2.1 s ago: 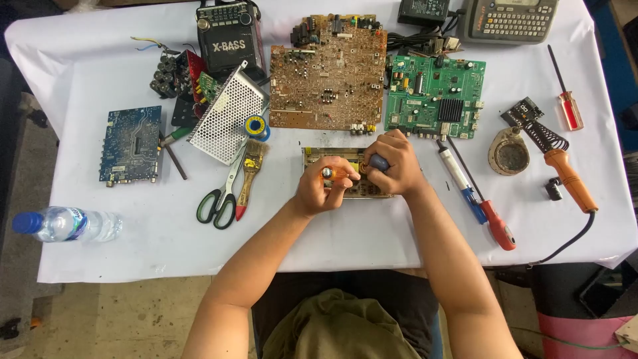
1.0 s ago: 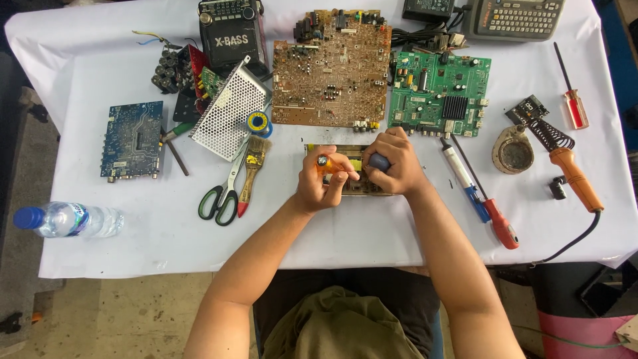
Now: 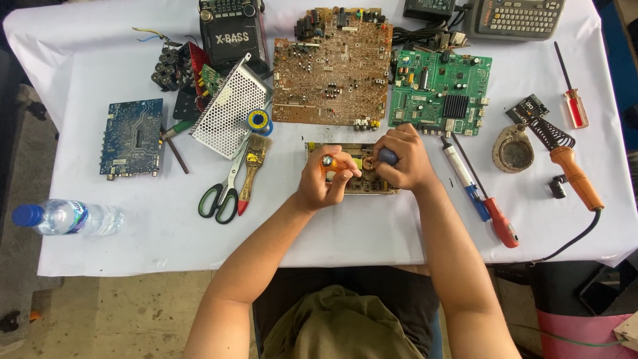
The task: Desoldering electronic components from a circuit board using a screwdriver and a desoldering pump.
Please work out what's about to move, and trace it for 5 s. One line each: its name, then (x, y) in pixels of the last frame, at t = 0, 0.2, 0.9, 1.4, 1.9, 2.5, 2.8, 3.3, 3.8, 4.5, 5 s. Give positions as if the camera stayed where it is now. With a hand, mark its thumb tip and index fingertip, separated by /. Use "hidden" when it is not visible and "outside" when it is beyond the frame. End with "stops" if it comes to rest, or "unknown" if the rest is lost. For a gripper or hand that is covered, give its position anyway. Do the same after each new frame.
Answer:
orange-handled screwdriver: (333, 165) (331, 166) (329, 165) (339, 163) (337, 159) (348, 169) (345, 166) (343, 161) (349, 162) stops
blue-handled screwdriver: (387, 157) (391, 154) (393, 151) (402, 142) (399, 139) (402, 139) (399, 136) (398, 138) (396, 133) (393, 139) (402, 139)
left hand: (351, 173)/(341, 148) (350, 172)/(339, 148) (349, 169)/(336, 145) (356, 164)/(343, 145) (356, 160)/(345, 151) (364, 170)/(357, 158) (353, 176)/(358, 148) (357, 175)/(352, 145) (357, 175)/(357, 151) (362, 168)/(360, 153) (360, 169)/(353, 157)
right hand: (375, 165)/(377, 161) (378, 161)/(380, 157) (380, 158)/(383, 155) (392, 142)/(393, 140) (387, 139)/(390, 138) (391, 140)/(393, 139) (387, 135)/(389, 132) (375, 128)/(386, 130) (384, 133)/(384, 122) (395, 125)/(383, 117) (382, 127)/(391, 135)

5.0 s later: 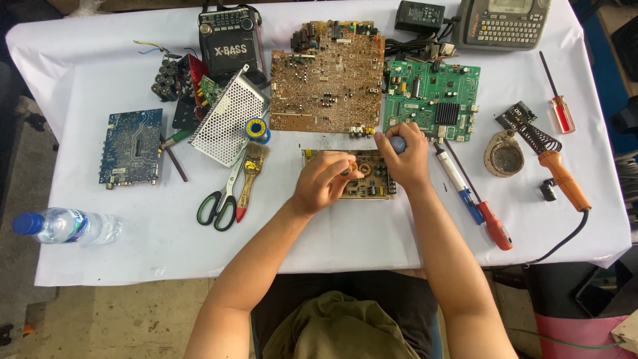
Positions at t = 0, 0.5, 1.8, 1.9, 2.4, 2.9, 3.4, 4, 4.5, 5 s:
blue-handled screwdriver: (397, 145) (397, 144) (390, 148) (393, 146) (384, 143) (393, 146) (398, 143) (392, 137) stops
right hand: (377, 133)/(386, 141) (378, 132)/(381, 138) (368, 137)/(379, 142) (371, 135)/(379, 141) (375, 144)/(369, 131) (371, 133)/(379, 125) (380, 128)/(381, 130) (386, 133)/(380, 124) (385, 135)/(378, 125) (383, 137)/(373, 131)

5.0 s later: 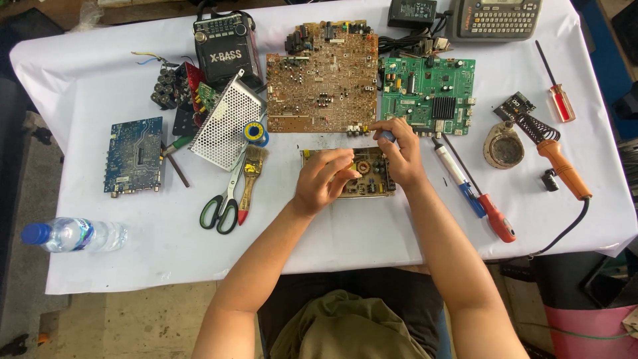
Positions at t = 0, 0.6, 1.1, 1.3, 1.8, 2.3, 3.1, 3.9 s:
left hand: (355, 173)/(351, 159) (356, 171)/(355, 157) (357, 171)/(349, 155) (351, 163)/(344, 146) (354, 164)/(340, 147) (354, 168)/(341, 150) (353, 170)/(351, 153) (353, 173)/(351, 152)

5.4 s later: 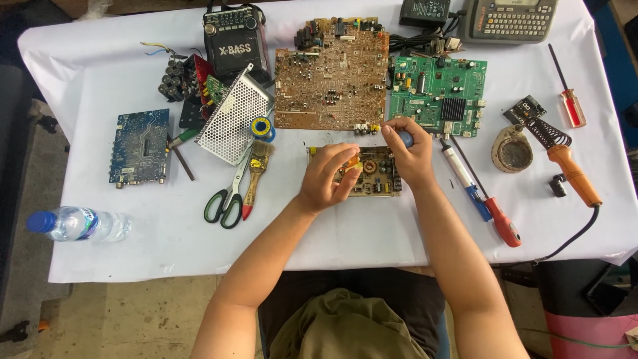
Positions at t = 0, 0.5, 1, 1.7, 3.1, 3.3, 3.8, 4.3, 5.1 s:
orange-handled screwdriver: (351, 162) (351, 162) (352, 163) (355, 170) (336, 166) (338, 162) (335, 164) (338, 153) (332, 158)
blue-handled screwdriver: (404, 140) (405, 142) (403, 135) (400, 139) (398, 142) (395, 141) (394, 144) (388, 137) (383, 141)
left hand: (359, 169)/(357, 151) (359, 166)/(359, 147) (359, 167)/(358, 150) (361, 172)/(359, 159) (355, 168)/(343, 152) (352, 168)/(342, 149) (351, 161)/(339, 147) (345, 155)/(333, 139) (350, 155)/(337, 145)
right hand: (384, 126)/(381, 125) (385, 131)/(385, 123) (389, 129)/(391, 114) (397, 134)/(388, 121) (393, 132)/(380, 129) (387, 132)/(377, 126) (377, 135)/(374, 130) (387, 135)/(373, 122) (374, 141)/(370, 130)

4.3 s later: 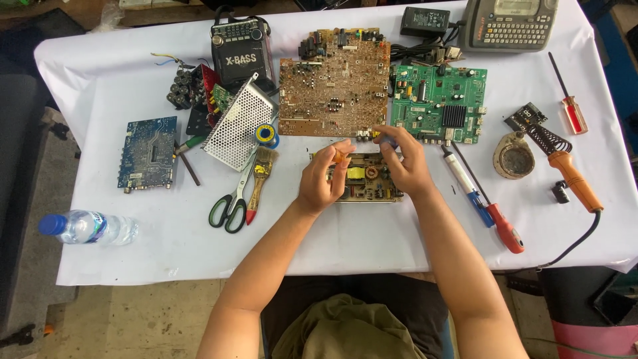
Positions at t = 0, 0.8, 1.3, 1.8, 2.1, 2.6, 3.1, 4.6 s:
orange-handled screwdriver: (339, 158) (333, 163) (310, 148) (306, 146) (307, 150) (304, 148) (313, 151) (314, 155)
blue-handled screwdriver: (388, 143) (383, 146) (386, 147) (382, 156) (359, 168) (353, 172) stops
left hand: (346, 160)/(334, 144) (351, 160)/(337, 150) (325, 149)/(305, 140) (318, 149)/(302, 135) (320, 152)/(306, 136) (313, 155)/(302, 128) (318, 158)/(320, 137) (325, 161)/(316, 137)
right hand: (387, 140)/(373, 128) (375, 146)/(371, 135) (372, 150)/(378, 138) (371, 163)/(376, 148) (346, 174)/(354, 161) (342, 178)/(348, 167) stops

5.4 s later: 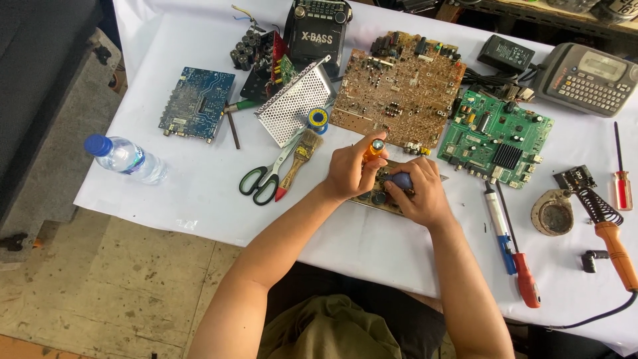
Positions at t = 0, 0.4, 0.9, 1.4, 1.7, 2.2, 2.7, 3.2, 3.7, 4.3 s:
blue-handled screwdriver: (401, 181) (400, 180) (396, 180) (398, 181) (400, 180) (396, 182) (397, 183) (398, 182) (400, 182) (388, 189)
left hand: (382, 160)/(383, 134) (382, 160)/(383, 135) (381, 157)/(379, 132) (382, 158)/(378, 133) (382, 159)/(377, 133) (378, 158)/(377, 133) (371, 156)/(373, 133) (375, 156)/(377, 131) (370, 160)/(374, 131) (370, 168)/(376, 139)
right hand: (387, 181)/(394, 173) (386, 183)/(395, 171) (380, 181)/(391, 168) (384, 181)/(394, 174) (385, 180)/(395, 172) (381, 184)/(393, 173) (383, 185)/(392, 175) (383, 183)/(392, 174) (383, 185)/(394, 174) (373, 199)/(383, 175)

